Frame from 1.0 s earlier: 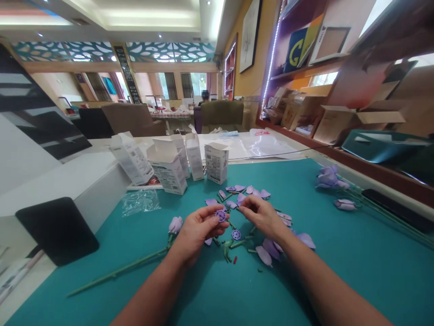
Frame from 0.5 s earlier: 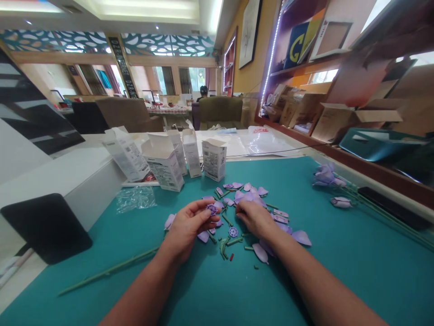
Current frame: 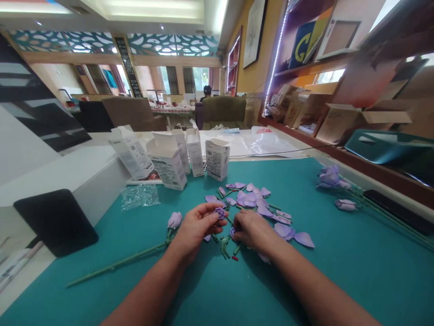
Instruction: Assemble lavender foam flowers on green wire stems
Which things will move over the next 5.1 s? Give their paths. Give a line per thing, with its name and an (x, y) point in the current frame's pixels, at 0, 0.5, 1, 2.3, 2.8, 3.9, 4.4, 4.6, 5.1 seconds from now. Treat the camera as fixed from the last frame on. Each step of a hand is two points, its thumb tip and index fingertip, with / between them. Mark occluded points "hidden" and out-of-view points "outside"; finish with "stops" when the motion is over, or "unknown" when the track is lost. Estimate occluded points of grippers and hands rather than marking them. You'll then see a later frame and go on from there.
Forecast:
purple wheel-shaped flower core: (220, 213) (220, 213) (212, 204) (190, 192) (194, 192) (210, 203) (214, 205) (209, 205) (200, 196)
purple wheel-shaped flower core: (233, 233) (236, 213) (232, 231) stops
left hand: (224, 213)/(222, 206) (222, 212)/(223, 204) (212, 205)/(212, 197) (192, 194)/(191, 186) (195, 196)/(196, 187) (213, 204)/(210, 198) (218, 205)/(214, 201) (212, 203)/(209, 200) (204, 198)/(200, 193)
right hand: (235, 237)/(235, 232) (236, 214)/(234, 211) (237, 223)/(230, 223) (237, 217)/(227, 217) (255, 210)/(244, 202) (263, 200)/(255, 196) (255, 198)/(246, 199) (257, 188)/(249, 189) (252, 196)/(242, 195)

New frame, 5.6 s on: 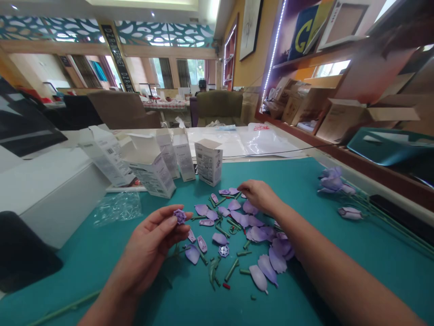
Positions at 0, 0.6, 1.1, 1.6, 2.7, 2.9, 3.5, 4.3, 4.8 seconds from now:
purple wheel-shaped flower core: (180, 216) (183, 219) (199, 230) (213, 244) (216, 247) (218, 247) (219, 249) (218, 251) (213, 246)
left hand: (185, 219)/(183, 209) (186, 218)/(186, 211) (201, 231)/(203, 221) (217, 243)/(217, 231) (214, 253)/(225, 237) (220, 258)/(227, 240) (220, 255)/(226, 238) (220, 257)/(228, 243) (220, 253)/(220, 242)
right hand: (242, 192)/(236, 192) (226, 191)/(225, 193) (224, 201)/(226, 202) (226, 244)/(222, 241) (220, 250)/(224, 255) (221, 250)/(224, 255) (220, 251)/(224, 258) (220, 252)/(224, 260) (220, 248)/(218, 250)

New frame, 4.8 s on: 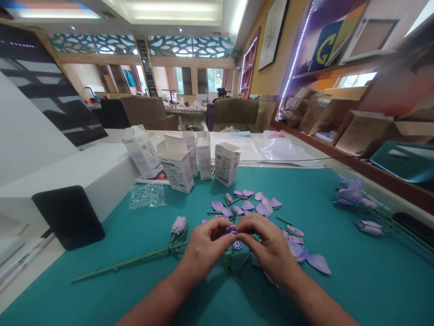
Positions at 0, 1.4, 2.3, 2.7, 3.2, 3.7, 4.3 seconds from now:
purple wheel-shaped flower core: (232, 231) (215, 229) (212, 231) (213, 231) (214, 229) stops
left hand: (239, 236)/(237, 230) (204, 242)/(202, 241) (209, 235)/(205, 240) (209, 234)/(206, 240) (207, 232)/(205, 239) (208, 230)/(205, 238) (207, 228)/(206, 234)
right hand: (239, 233)/(237, 234) (217, 235)/(216, 225) (213, 238)/(213, 225) (214, 237)/(213, 226) (215, 236)/(212, 222) (217, 233)/(213, 222) (217, 232)/(212, 221)

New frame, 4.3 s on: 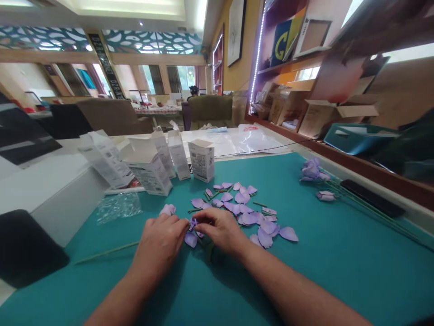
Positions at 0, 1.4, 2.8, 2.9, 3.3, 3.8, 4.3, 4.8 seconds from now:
purple wheel-shaped flower core: (193, 224) (184, 216) stops
left hand: (185, 227)/(185, 233) (184, 225)/(186, 231) (180, 222)/(182, 227) (180, 222)/(182, 226) (179, 224)/(181, 226) (180, 226)/(179, 228) (176, 229)/(172, 232) (169, 236)/(169, 233)
right hand: (195, 228)/(189, 219) (205, 210)/(201, 206) (250, 204)/(245, 205) (251, 203)/(246, 205) (250, 206)/(245, 207) (255, 207)/(248, 207) (232, 205)/(227, 207) (203, 213)/(204, 214)

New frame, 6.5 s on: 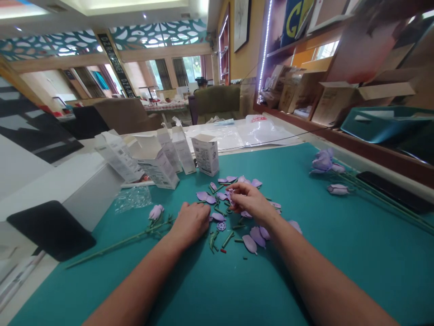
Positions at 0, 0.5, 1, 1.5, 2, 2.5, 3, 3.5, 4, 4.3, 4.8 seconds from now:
small lavender petal: (230, 193) (226, 197) (218, 202) (210, 206) (211, 202) (207, 205) (209, 205) (207, 207) (207, 201) (206, 204) (206, 205)
left hand: (208, 217)/(208, 220) (213, 209)/(213, 208) (211, 209)/(212, 210) (209, 207)/(209, 208) (210, 207)/(200, 213) (211, 213)/(206, 209) (211, 213)/(210, 212) (209, 213)/(211, 211) (211, 208)/(208, 208) (208, 207)/(205, 207) (207, 206)/(208, 196)
right hand: (231, 197)/(227, 191) (227, 202)/(226, 197) (217, 206)/(219, 202) (212, 202)/(216, 204) (215, 200)/(221, 200) (208, 207)/(210, 206) (210, 204)/(212, 205) (205, 208)/(209, 208) (208, 207)/(210, 209) (209, 206)/(209, 210) (208, 207)/(208, 212)

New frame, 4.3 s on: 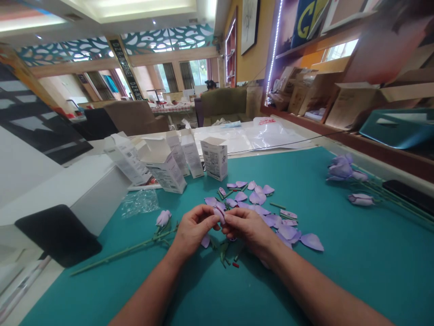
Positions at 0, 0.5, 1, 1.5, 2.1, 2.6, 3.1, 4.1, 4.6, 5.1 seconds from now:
purple wheel-shaped flower core: hidden hidden hidden hidden hidden hidden (187, 229) (187, 229) (196, 225) (199, 223)
small lavender petal: (220, 214) (219, 215) (218, 213) (218, 214) (217, 220) (223, 219) (221, 220) (218, 222) (210, 221) (211, 216)
left hand: (221, 217)/(217, 216) (220, 216)/(220, 204) (218, 214)/(221, 209) (220, 216)/(221, 211) (220, 220)/(219, 220) (224, 223)/(226, 218) (230, 232)/(228, 239) (187, 229)/(187, 236) (193, 223)/(198, 227) (197, 221)/(200, 225)
right hand: (222, 216)/(222, 220) (222, 218)/(221, 222) (219, 219)/(219, 220) (220, 222)/(219, 223) (221, 224)/(218, 227) (223, 219)/(222, 216) (225, 222)/(230, 226) (218, 223)/(220, 221) (206, 221)/(210, 219) (211, 217)/(211, 215)

